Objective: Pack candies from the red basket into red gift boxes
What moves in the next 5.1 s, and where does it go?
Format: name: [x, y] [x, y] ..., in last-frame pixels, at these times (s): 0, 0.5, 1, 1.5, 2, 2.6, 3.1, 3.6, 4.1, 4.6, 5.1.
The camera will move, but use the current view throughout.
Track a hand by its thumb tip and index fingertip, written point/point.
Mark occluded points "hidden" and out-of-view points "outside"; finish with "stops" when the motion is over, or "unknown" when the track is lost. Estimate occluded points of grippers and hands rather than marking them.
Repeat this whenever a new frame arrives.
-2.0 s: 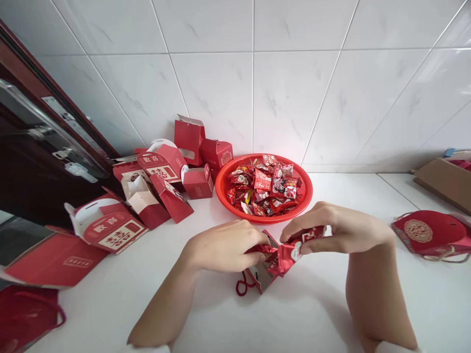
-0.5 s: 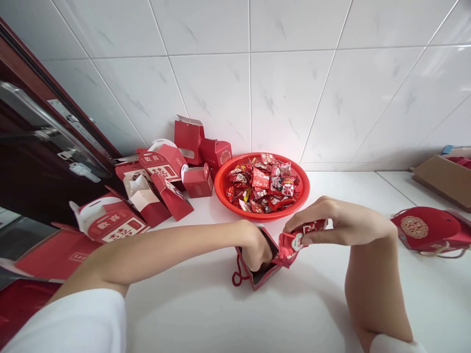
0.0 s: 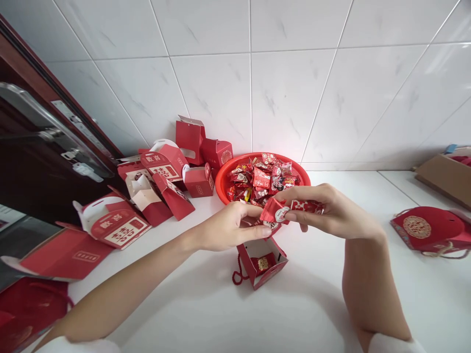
red gift box with cord handles: [261, 261] [262, 266] [264, 266] [258, 262] [255, 262] [249, 263] [256, 262] [259, 260] [254, 262] [260, 259] [258, 258]
bunch of red and white wrapped candies: [288, 209] [292, 255] [292, 256] [290, 256] [267, 234] [249, 255] [263, 240] [255, 233] [255, 262] [258, 254] [258, 254]
left hand: [273, 229]/[277, 229] [257, 249]/[247, 261] [265, 253]/[267, 260] [247, 252]/[253, 256] unknown
right hand: [283, 218]/[272, 207] [292, 269]/[285, 269] [294, 264]/[289, 267] [296, 263]/[287, 265] [263, 242]/[259, 241] [259, 252]/[255, 262] [264, 244]/[259, 247] [257, 226]/[253, 235] [264, 260]/[259, 270] [282, 241]/[276, 258] unknown

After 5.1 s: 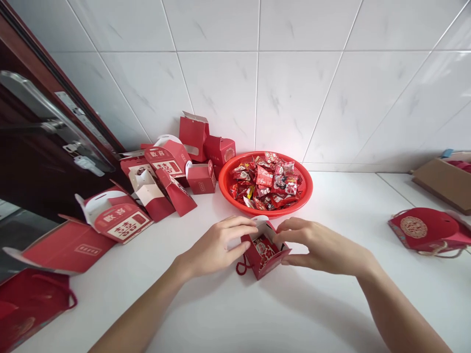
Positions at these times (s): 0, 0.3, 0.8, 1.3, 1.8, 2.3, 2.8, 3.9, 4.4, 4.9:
red gift box with cord handles: [263, 253] [263, 249] [265, 250] [267, 246] [280, 243] [378, 224] [403, 227] stops
red gift box with cartoon wedding couple: [176, 193] [176, 193] [176, 193] [176, 193] [176, 193] [176, 193] [176, 193] [176, 198] [177, 219] [257, 240]
left hand: [248, 240]/[264, 233] [254, 240]/[264, 223] [254, 241]/[262, 245] [264, 247]/[266, 229] [277, 243]/[276, 223] [261, 228]/[263, 226] [246, 215]/[249, 217] [177, 181]/[168, 174] [164, 180]/[169, 176] [245, 217]/[238, 221]

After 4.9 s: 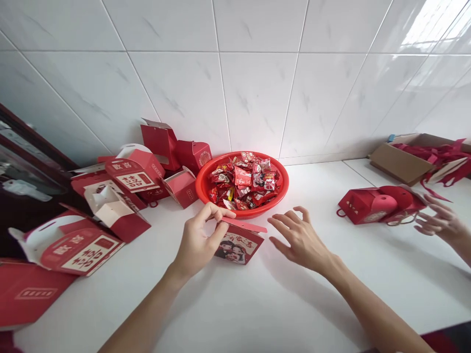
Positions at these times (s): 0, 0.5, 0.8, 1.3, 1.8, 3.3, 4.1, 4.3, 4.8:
pale red-patterned candy packet: hidden hidden hidden hidden hidden [271, 153] [263, 156] stops
left hand: [223, 221]/[215, 227] [227, 223]/[218, 235] [229, 244]/[244, 228] [236, 230]/[243, 222] [216, 234]/[239, 219] [228, 194]/[235, 191] [232, 186]/[233, 180] [229, 180]/[231, 181] [224, 176]/[223, 180]
right hand: [272, 234]/[268, 224] [258, 213]/[261, 227] [258, 213]/[257, 221] [248, 245]/[255, 251] [253, 238]/[264, 238] [272, 155]/[269, 156] [241, 161]/[239, 164] [227, 174]/[224, 175] [258, 194]/[250, 184]

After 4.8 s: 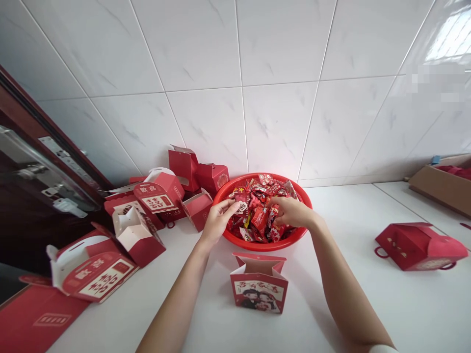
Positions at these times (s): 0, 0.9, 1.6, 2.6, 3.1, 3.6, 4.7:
bunch of red and gold wrapped candies: [240, 205] [241, 207] [241, 205] [243, 204] [244, 199] [241, 202] [250, 208]
right hand: [278, 222]/[269, 209] [274, 212]/[270, 208] [265, 197]/[260, 197] [251, 204]/[252, 194] [248, 204]/[253, 195] [246, 206]/[253, 198] [273, 197]/[268, 190]

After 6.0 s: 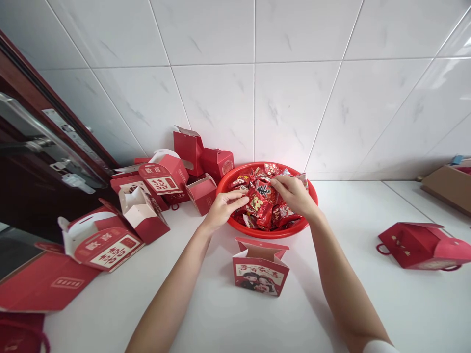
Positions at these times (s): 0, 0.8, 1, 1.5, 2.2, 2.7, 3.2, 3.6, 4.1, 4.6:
bunch of red and gold wrapped candies: [255, 203] [249, 195] [246, 191] [238, 186] stops
yellow wrapped candy: hidden hidden hidden [250, 208] [250, 208] [250, 208] [250, 208] [251, 205] [254, 203] [282, 197]
left hand: [253, 198]/[251, 203] [248, 197]/[245, 188] [245, 192]/[241, 187] [235, 187]/[232, 183] stops
right hand: [270, 178]/[286, 191] [252, 194]/[255, 181] [269, 195]/[266, 188] [277, 220]/[274, 215] [287, 189]/[281, 186] [283, 196]/[284, 194] [261, 208]/[246, 205] [261, 210]/[253, 211] [262, 201]/[259, 204] [288, 192]/[277, 189]

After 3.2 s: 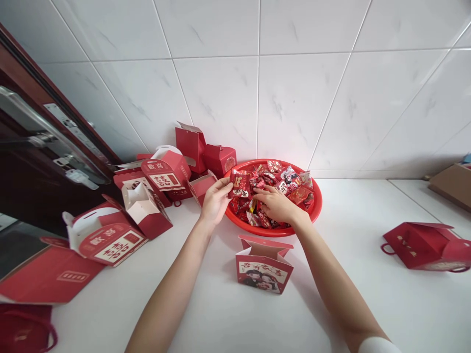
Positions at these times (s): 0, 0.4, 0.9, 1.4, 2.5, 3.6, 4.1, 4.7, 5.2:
yellow wrapped candy: [252, 205] [254, 202] [257, 200] [285, 194] [282, 196] [282, 196] [282, 196] [282, 196] hidden
white and pink candy packet: hidden hidden hidden hidden hidden [259, 214] [258, 176] [255, 186] [255, 186]
right hand: [263, 206]/[248, 202] [263, 207]/[255, 208] [264, 198]/[262, 202] [290, 189]/[280, 186] [273, 181]/[273, 171] [263, 221]/[261, 223] [264, 189]/[260, 191] [264, 222]/[262, 229] [266, 187]/[268, 188]

